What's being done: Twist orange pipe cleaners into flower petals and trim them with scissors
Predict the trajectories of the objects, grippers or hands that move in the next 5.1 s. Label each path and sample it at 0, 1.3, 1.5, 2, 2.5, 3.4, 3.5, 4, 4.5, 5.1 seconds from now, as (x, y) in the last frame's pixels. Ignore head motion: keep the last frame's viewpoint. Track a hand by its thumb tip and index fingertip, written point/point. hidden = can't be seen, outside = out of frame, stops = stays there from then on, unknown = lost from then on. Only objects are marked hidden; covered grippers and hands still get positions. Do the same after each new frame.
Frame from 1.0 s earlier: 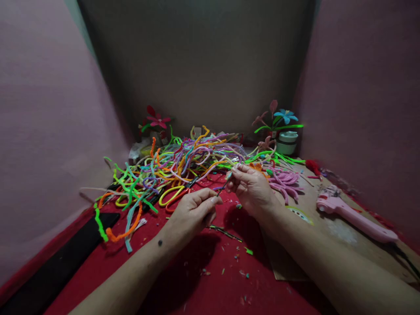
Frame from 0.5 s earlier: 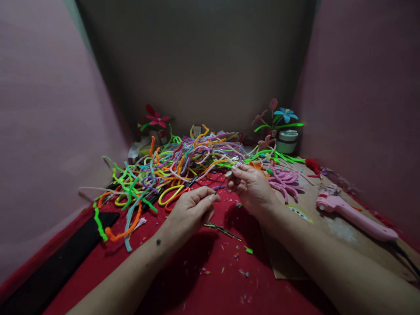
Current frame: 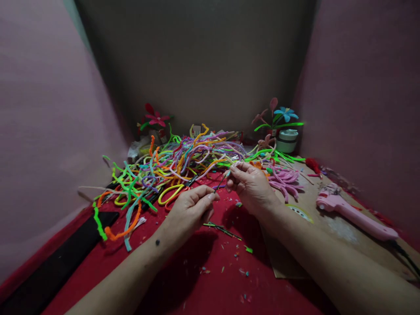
left hand: (218, 195)/(218, 204) (218, 196)/(221, 203) (218, 197)/(221, 203) (219, 197)/(223, 199) (216, 200)/(221, 203) (219, 200)/(223, 204) (220, 196)/(227, 198) (220, 197)/(225, 202) (214, 199)/(221, 200) (215, 199)/(221, 200)
right hand: (230, 167)/(236, 170) (227, 172)/(229, 171) (226, 171)/(229, 172) (226, 171)/(228, 173) (225, 171)/(228, 173) (223, 175)/(226, 178) (224, 174)/(226, 178) (227, 171)/(226, 173) stops

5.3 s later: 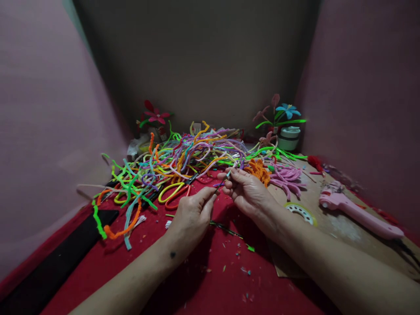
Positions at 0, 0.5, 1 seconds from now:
right hand: (228, 169)/(230, 171) (224, 173)/(223, 173) (220, 180)/(218, 178)

